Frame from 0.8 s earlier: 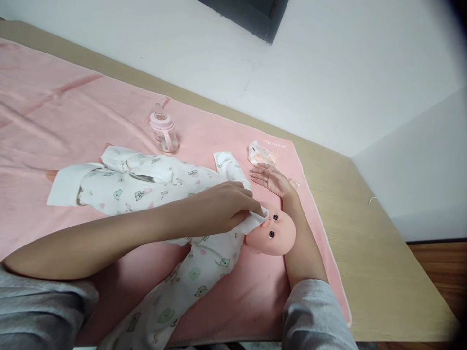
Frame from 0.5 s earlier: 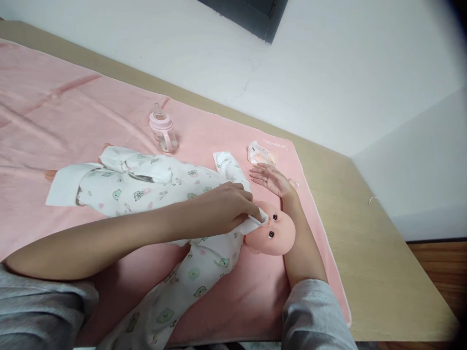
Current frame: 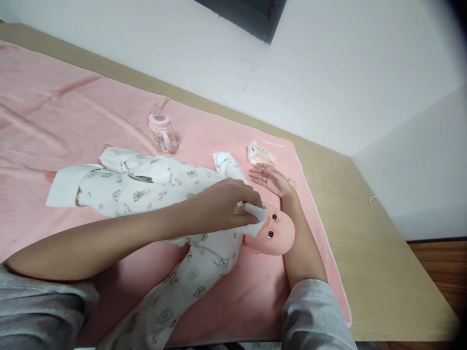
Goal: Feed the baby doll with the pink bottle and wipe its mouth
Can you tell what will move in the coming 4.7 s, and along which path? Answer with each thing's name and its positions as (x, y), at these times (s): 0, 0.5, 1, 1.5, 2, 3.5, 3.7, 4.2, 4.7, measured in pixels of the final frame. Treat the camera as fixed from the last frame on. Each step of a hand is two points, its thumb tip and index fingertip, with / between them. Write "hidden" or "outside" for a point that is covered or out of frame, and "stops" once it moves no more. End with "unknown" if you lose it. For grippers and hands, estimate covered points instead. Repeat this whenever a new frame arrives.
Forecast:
white wipe: (254, 220) (247, 231) (258, 244) (273, 225) hidden (252, 178) (254, 204) (252, 222) (252, 229)
left hand: (255, 217)/(255, 220) (272, 219)/(243, 228) (275, 235)/(246, 236) (288, 288)/(253, 259) unknown
right hand: (266, 169)/(258, 165) (266, 169)/(258, 166) (266, 169)/(258, 166) (266, 168)/(258, 165) (286, 162)/(272, 155) (281, 172)/(274, 169) (293, 146)/(284, 154) (270, 164)/(268, 164) (268, 166)/(264, 166)

